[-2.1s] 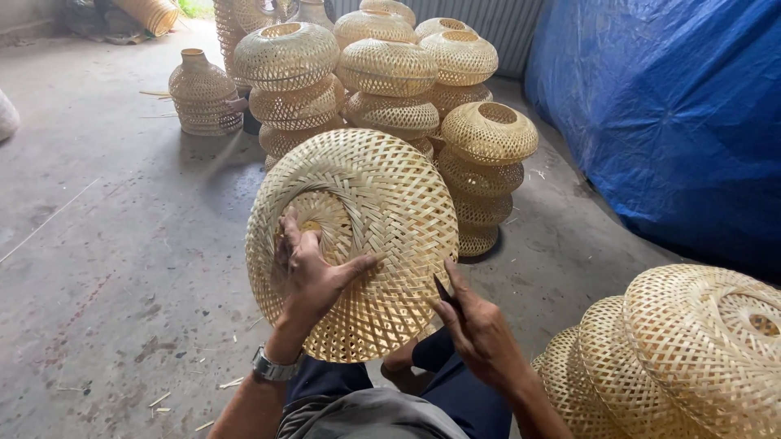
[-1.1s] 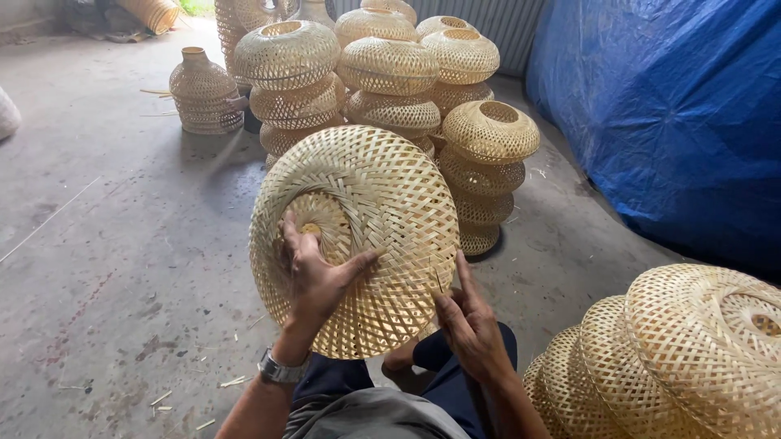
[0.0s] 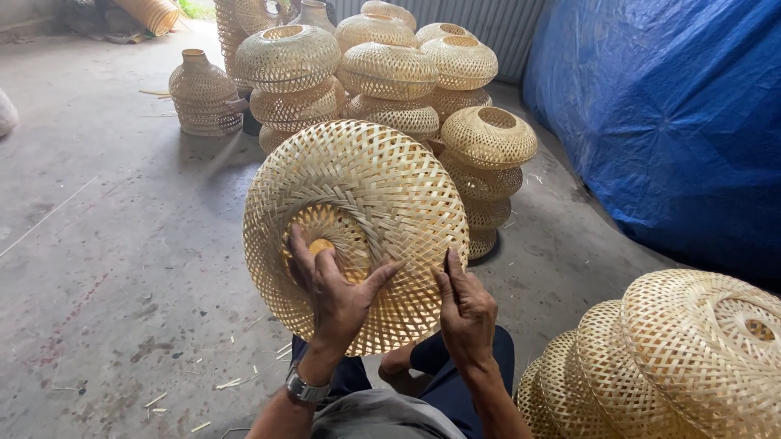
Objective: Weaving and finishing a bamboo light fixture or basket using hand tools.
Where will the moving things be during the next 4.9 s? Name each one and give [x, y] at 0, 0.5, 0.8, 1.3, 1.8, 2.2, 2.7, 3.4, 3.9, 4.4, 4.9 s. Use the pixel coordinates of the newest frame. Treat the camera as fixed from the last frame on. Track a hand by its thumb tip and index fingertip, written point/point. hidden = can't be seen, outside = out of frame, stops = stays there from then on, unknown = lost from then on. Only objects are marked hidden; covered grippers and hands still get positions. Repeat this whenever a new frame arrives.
round woven bamboo lampshade: [355, 237] [347, 239] [369, 258] [349, 242] [339, 237] [334, 232] [328, 229] [331, 233] [330, 237] [361, 242] [369, 243]
knife with long wooden handle: [464, 329] [501, 353] [494, 341] [463, 329] [454, 328] [451, 332] [455, 332] [447, 328] [467, 331] [532, 323] [537, 323]
left hand: [393, 269]/[337, 253] [373, 261]/[321, 247] [363, 255]/[331, 250] [374, 268]/[323, 255] [379, 271]/[321, 256] [388, 275]/[329, 263] [390, 275]/[333, 263] [391, 276]/[336, 259] [378, 269]/[324, 249] [379, 264]/[338, 234] [385, 268]/[345, 237]
right hand: [436, 280]/[445, 251] [517, 277]/[519, 261] [484, 284]/[492, 264] [432, 301]/[450, 255] [420, 291]/[430, 249] [423, 295]/[434, 257] [429, 294]/[441, 259] [415, 291]/[425, 251] [432, 296]/[434, 261] [462, 304]/[459, 248] [450, 316]/[424, 275]

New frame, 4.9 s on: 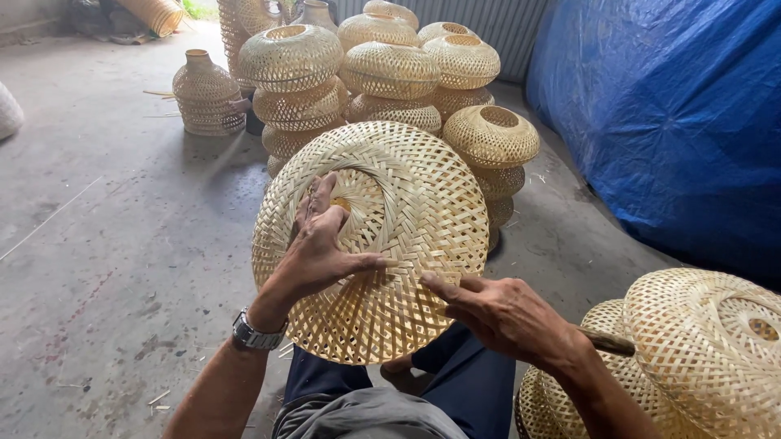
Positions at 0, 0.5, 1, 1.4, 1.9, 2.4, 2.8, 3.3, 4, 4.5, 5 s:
round woven bamboo lampshade: [370, 241] [363, 239] [351, 238] [364, 246] [367, 251] [372, 255] [371, 248] [359, 257] [349, 240] [346, 246] [321, 233]
knife with long wooden handle: [537, 321] [503, 327] [537, 291] [527, 322] [533, 322] [528, 319] [504, 329] [538, 295] [485, 340] [475, 332] [445, 334]
left hand: [385, 267]/[346, 236] [381, 264]/[340, 233] [380, 261]/[342, 219] [378, 263]/[345, 231] [376, 267]/[342, 238] [376, 271]/[352, 231] [388, 260]/[350, 228] [379, 268]/[339, 251] [377, 288]/[326, 267] [372, 289]/[326, 277] [375, 287]/[322, 280]
right hand: [450, 314]/[424, 273] [435, 302]/[421, 267] [500, 251]/[504, 212] [448, 309]/[441, 255] [451, 320]/[437, 257] [439, 320]/[414, 281] [434, 295]/[428, 251] [515, 245]/[523, 210] [455, 278]/[469, 260] [434, 294]/[461, 257] [421, 294]/[431, 253]

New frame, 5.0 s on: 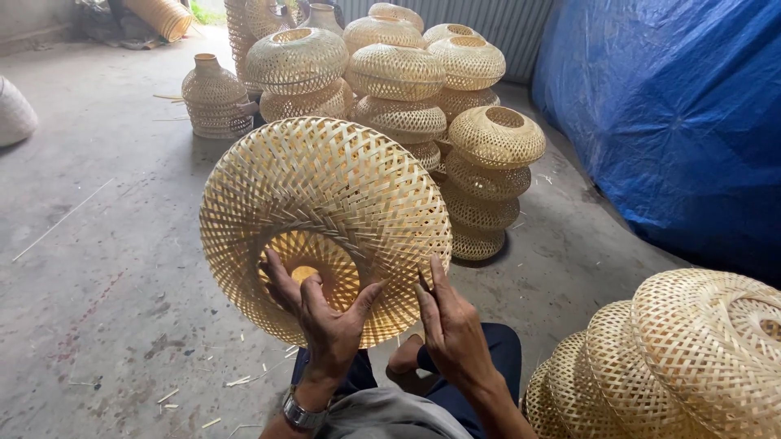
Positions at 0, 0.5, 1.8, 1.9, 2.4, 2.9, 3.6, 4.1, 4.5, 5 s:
round woven bamboo lampshade: [326, 233] [331, 247] [383, 257] [384, 251] [402, 244] [409, 266] [413, 243] [402, 242] [398, 245] [381, 246]
knife with long wooden handle: [449, 334] [465, 328] [520, 314] [519, 344] [496, 346] [503, 336] [502, 350] [494, 341] [489, 343] [496, 354]
left hand: [379, 287]/[326, 279] [375, 286]/[324, 278] [382, 281]/[360, 245] [379, 279]/[358, 244] [383, 254]/[362, 231] [384, 261]/[370, 244] [372, 258]/[366, 241] [384, 256]/[360, 242] [382, 264]/[357, 244] [386, 277]/[345, 246]
right hand: [425, 294]/[436, 254] [439, 289]/[442, 250] [487, 277]/[483, 246] [511, 277]/[516, 249] [462, 310]/[487, 275] [445, 319]/[458, 277] [473, 311]/[498, 269] [452, 302]/[469, 279] [446, 306]/[459, 293] [485, 294]/[499, 269]

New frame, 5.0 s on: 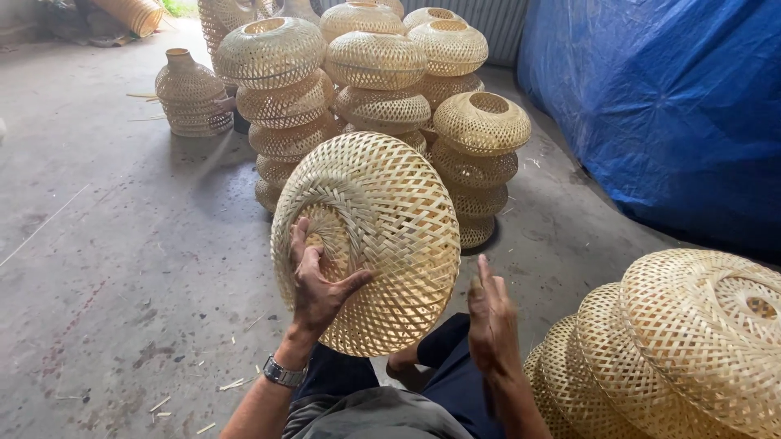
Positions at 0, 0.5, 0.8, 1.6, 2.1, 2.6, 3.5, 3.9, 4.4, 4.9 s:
round woven bamboo lampshade: [366, 244] [351, 241] [359, 248] [347, 246] [330, 234] [343, 259] [350, 263] [344, 266] [328, 242] [305, 219]
knife with long wooden handle: [487, 346] [510, 321] [516, 317] [480, 327] [488, 335] [479, 337] [491, 333] [517, 307] [463, 323] [458, 322]
left hand: [372, 275]/[329, 246] [379, 287]/[332, 250] [383, 296]/[342, 243] [387, 288]/[338, 257] [388, 292]/[327, 250] [381, 299]/[332, 256] [380, 304]/[335, 260] [368, 296]/[324, 266] [377, 295]/[323, 262] [380, 296]/[318, 264]
right hand: [473, 286]/[487, 260] [438, 297]/[437, 253] [432, 304]/[430, 246] [447, 295]/[443, 257] [421, 301]/[429, 246] [419, 307]/[408, 270] [422, 302]/[414, 262] [490, 262]/[492, 229] [423, 300]/[435, 252] [414, 297]/[430, 244]

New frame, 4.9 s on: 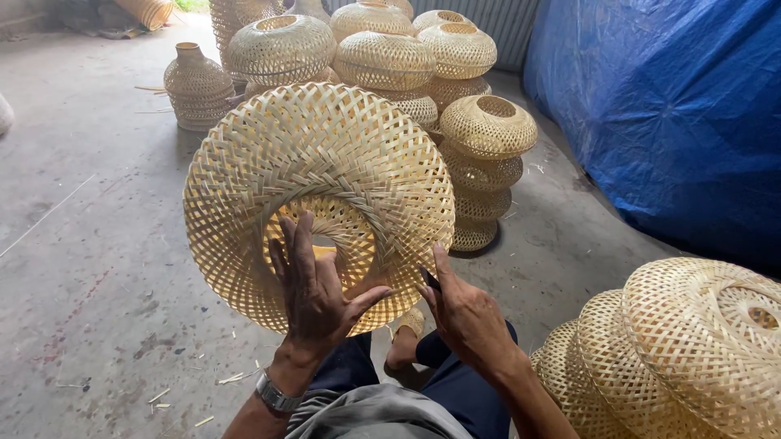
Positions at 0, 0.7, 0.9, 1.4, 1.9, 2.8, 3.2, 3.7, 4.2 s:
round woven bamboo lampshade: [320, 211] [309, 204] [310, 211] [344, 250] [311, 214] [304, 205] [327, 234] [358, 245] [362, 243]
knife with long wooden handle: [466, 320] [469, 321] [464, 325] [507, 320] [505, 338] [496, 338] [476, 332] [527, 299] [504, 316]
right hand: [423, 293]/[442, 241] [423, 295]/[441, 243] [421, 294]/[428, 247] [480, 273]/[487, 245] [426, 296]/[441, 243] [425, 290]/[445, 243] [424, 289]/[424, 253] [503, 258]/[512, 226] [441, 282]/[456, 229]

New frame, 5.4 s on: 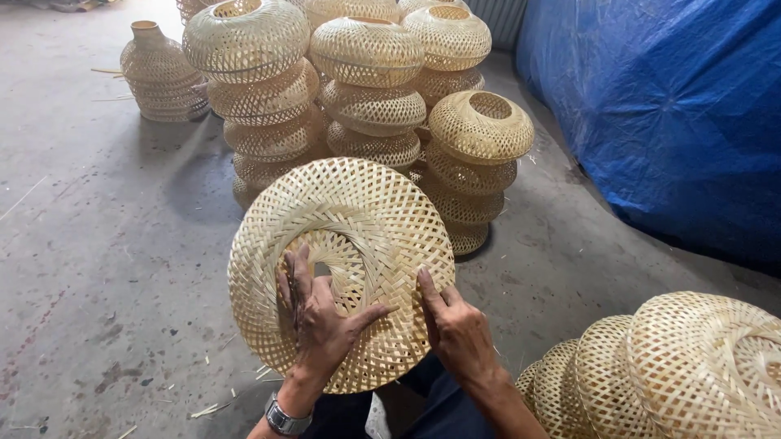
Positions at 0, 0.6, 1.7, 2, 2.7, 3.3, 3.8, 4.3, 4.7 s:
round woven bamboo lampshade: [340, 274] [344, 251] [365, 273] [353, 262] [340, 237] [344, 259] [339, 249] stops
knife with long wooden handle: [461, 339] [478, 316] [509, 289] [530, 288] [458, 314] [476, 324] [460, 324] [474, 314] [477, 309]
left hand: [389, 308]/[334, 287] [388, 295]/[336, 268] [365, 297]/[347, 251] [362, 293]/[336, 250] [371, 285]/[328, 245] [368, 292]/[327, 256] stops
right hand: [422, 305]/[425, 266] [443, 285]/[448, 247] [446, 296]/[413, 275] [464, 278]/[441, 254] [422, 291]/[432, 244] [420, 299]/[408, 264] [426, 308]/[426, 271] [419, 294]/[424, 246] [418, 294]/[422, 243]

